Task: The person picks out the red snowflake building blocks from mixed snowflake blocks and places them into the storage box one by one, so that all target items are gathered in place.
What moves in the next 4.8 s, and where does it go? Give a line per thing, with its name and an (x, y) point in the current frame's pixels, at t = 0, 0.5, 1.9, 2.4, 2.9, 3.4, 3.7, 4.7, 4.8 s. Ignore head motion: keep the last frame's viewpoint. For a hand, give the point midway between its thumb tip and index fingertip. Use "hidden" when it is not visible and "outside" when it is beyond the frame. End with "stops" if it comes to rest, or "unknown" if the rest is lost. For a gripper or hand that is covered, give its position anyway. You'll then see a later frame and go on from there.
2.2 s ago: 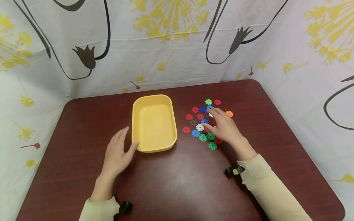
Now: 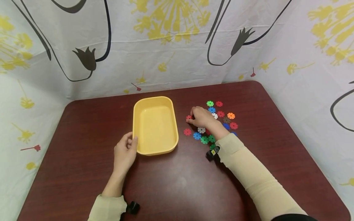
red snowflake block: (189, 118) (189, 116) (171, 104) (160, 108) (155, 112) (150, 113) (149, 115) (147, 116) (147, 116)
right hand: (192, 119) (190, 117) (171, 104) (161, 110) (156, 114) (151, 114) (151, 116) (163, 103) (168, 101)

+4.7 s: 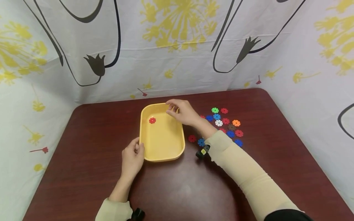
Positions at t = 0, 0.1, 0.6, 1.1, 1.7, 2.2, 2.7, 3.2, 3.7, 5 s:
red snowflake block: (202, 117) (202, 117) (202, 117) (202, 117) (201, 118) (201, 117) (201, 117) (195, 113) (176, 108) (153, 123)
right hand: (169, 108) (173, 106) (189, 105) (200, 110) (204, 118) (204, 118) (202, 118) (196, 114) (178, 110) (155, 127)

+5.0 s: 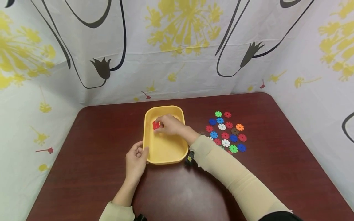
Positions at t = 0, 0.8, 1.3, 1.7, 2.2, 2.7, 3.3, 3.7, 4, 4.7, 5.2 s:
right hand: (158, 129) (158, 131) (160, 130) (159, 131) (164, 118) (182, 113) (196, 122) (198, 133) (197, 142) (196, 140) (195, 139)

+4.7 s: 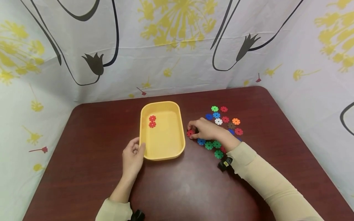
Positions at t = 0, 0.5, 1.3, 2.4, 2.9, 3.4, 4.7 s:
red snowflake block: (190, 133) (190, 133) (181, 113) (157, 120) (153, 125) (152, 132) (154, 132)
right hand: (192, 136) (192, 135) (183, 115) (159, 122) (155, 127) (156, 132) (169, 111)

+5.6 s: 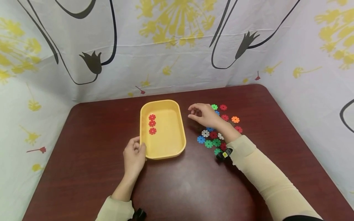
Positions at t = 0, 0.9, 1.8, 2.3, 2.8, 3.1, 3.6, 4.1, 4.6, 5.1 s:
red snowflake block: hidden (205, 122) (203, 121) (200, 116) (192, 114) (187, 114) (178, 117) (171, 120) (164, 122) (158, 126)
right hand: (192, 114) (207, 123) (204, 123) (201, 118) (193, 115) (188, 117) (179, 119) (173, 122) (165, 124) (159, 129)

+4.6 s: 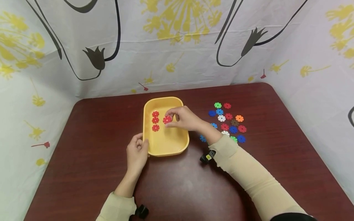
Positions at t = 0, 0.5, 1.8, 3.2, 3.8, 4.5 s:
red snowflake block: (167, 120) (161, 124) (155, 136) stops
right hand: (168, 122) (162, 127) (160, 130) (202, 110) (215, 105) (229, 103)

